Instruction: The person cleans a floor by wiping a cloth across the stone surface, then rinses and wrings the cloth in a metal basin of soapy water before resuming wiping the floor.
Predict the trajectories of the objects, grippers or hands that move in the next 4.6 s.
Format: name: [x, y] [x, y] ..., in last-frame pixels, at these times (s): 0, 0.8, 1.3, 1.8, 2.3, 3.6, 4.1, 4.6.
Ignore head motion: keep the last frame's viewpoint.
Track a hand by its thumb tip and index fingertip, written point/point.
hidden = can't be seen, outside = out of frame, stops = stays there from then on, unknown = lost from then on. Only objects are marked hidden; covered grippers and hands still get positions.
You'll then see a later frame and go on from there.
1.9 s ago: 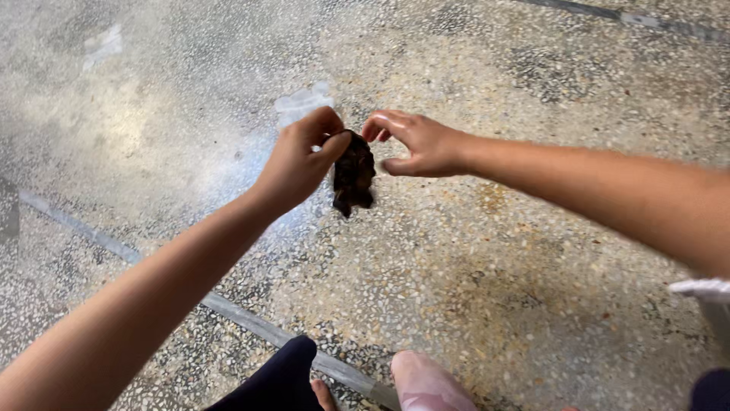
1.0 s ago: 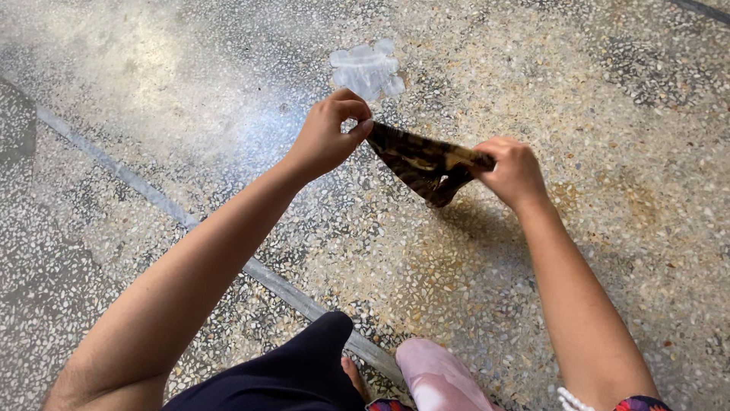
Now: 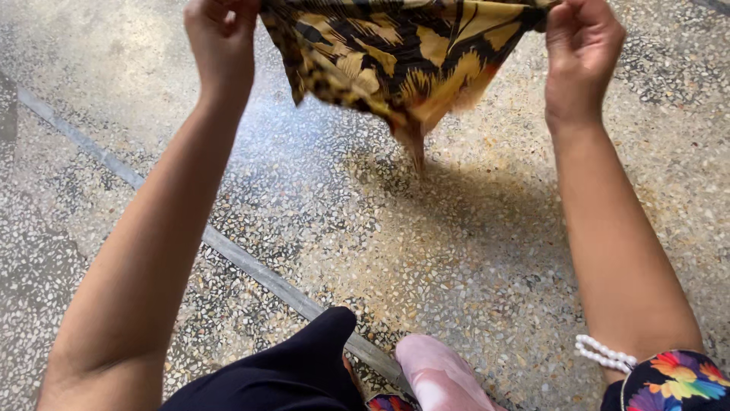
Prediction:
brown and black patterned cloth: [399, 57] [395, 160] [290, 157] [366, 221] [427, 89] [354, 101] outside [192, 216]
left hand: [261, 2]/outside [322, 96]/[331, 85] [195, 142]/[204, 134] [197, 163]/[206, 155] [152, 175]/[165, 167] [32, 296]/[44, 286] outside outside
right hand: [546, 4]/[540, 31] [373, 175]/[403, 149] [249, 208]/[249, 183] [388, 211]/[380, 190] [392, 98]/[413, 82] [317, 91]/[335, 65] outside [200, 212]/[183, 190]

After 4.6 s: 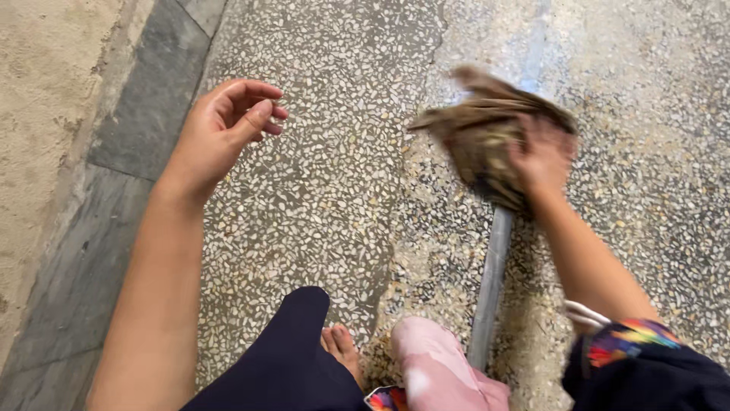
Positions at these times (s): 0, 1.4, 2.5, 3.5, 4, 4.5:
brown and black patterned cloth: [496, 137] [357, 102] [503, 94] [227, 279] [319, 55] [532, 16]
left hand: [269, 103]/[279, 97] [145, 99]/[151, 95] [153, 118]/[161, 115] [137, 141]/[144, 136] [156, 143]/[165, 139] [234, 123]/[243, 121]
right hand: [507, 145]/[523, 116] [317, 141]/[335, 116] [484, 41]/[509, 32] [204, 289]/[172, 299] [337, 30]/[329, 10] [514, 35]/[546, 17]

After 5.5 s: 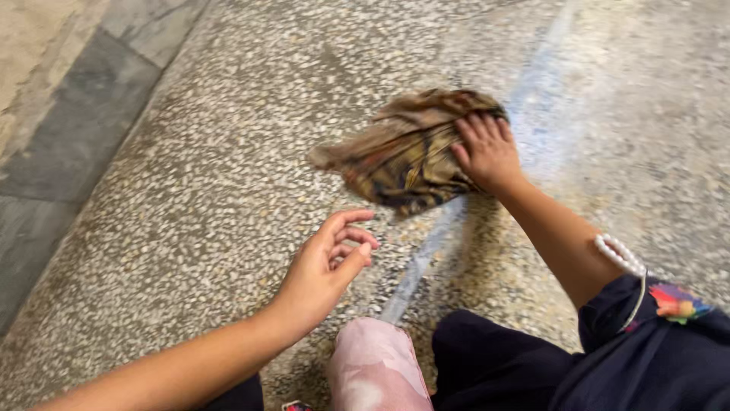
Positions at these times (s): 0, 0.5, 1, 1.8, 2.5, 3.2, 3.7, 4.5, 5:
brown and black patterned cloth: [416, 151] [628, 178] outside [622, 285] [635, 121] [653, 203] [534, 147] [369, 68] [565, 88]
left hand: [368, 249]/[373, 217] [494, 208]/[509, 173] [460, 178]/[474, 159] [506, 194]/[517, 183] [433, 143]/[444, 132] [533, 171]/[549, 170] [470, 82]/[484, 83] outside outside
right hand: [455, 146]/[463, 118] [655, 199]/[689, 190] outside [650, 308]/[677, 287] [582, 106]/[623, 91] [661, 208]/[695, 202] unknown

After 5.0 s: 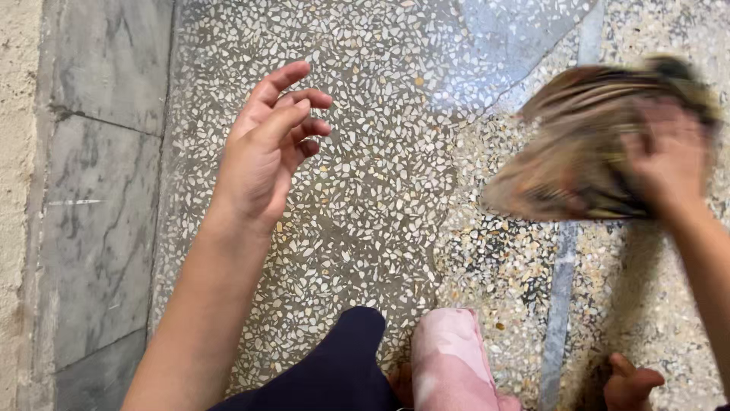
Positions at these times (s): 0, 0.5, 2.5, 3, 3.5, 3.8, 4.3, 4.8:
brown and black patterned cloth: [599, 143] [599, 44] hidden [228, 75] [212, 281] [305, 54] [720, 81] [554, 112]
left hand: [305, 105]/[305, 69] [233, 146]/[233, 117] [267, 219]/[250, 141] [243, 210]/[231, 136] [252, 191]/[240, 141] [273, 186]/[259, 140] [320, 187]/[320, 141] [361, 208]/[415, 173]
right hand: [611, 141]/[629, 103] outside unknown

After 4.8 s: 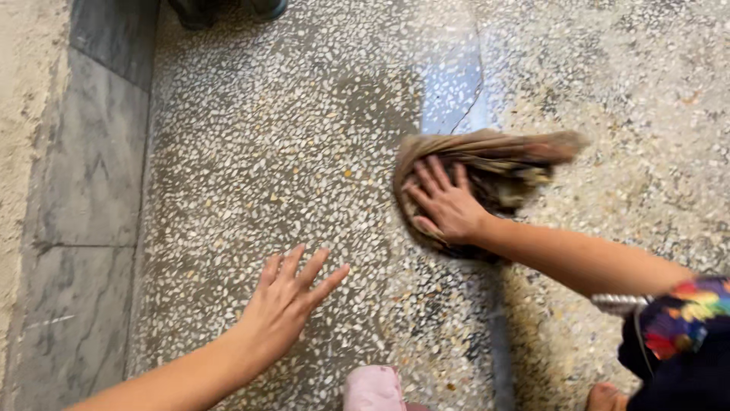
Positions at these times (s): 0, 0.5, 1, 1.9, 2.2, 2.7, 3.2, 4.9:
brown and black patterned cloth: [473, 183] [420, 167] [514, 134] [695, 219] [580, 193] outside outside outside
left hand: [304, 297]/[344, 262] [501, 207]/[583, 148] [590, 115]/[684, 10] [591, 130]/[619, 53] [624, 148]/[658, 86] [698, 160]/outside [663, 149]/[704, 118] outside
right hand: [420, 219]/[413, 182] [431, 220]/[394, 215] [512, 139]/[496, 110] [588, 227]/[609, 204] [598, 223]/[578, 192] outside outside outside

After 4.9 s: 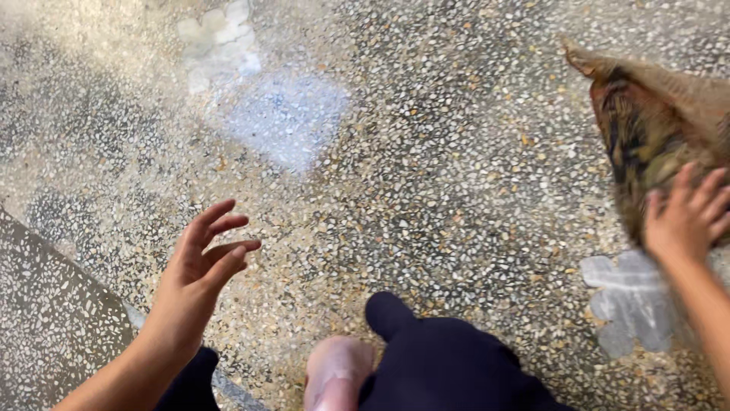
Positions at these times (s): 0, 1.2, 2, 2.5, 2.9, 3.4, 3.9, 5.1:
brown and black patterned cloth: [667, 139] outside [701, 304] [536, 26] [358, 32] outside outside outside
left hand: [248, 251]/[239, 201] [628, 235]/[658, 195] [719, 206]/outside [684, 10]/outside outside outside outside outside
right hand: [631, 210]/[673, 172] outside [598, 270]/[648, 251] [451, 40]/[477, 4] [396, 91]/[395, 58] outside [674, 189]/[723, 196] outside

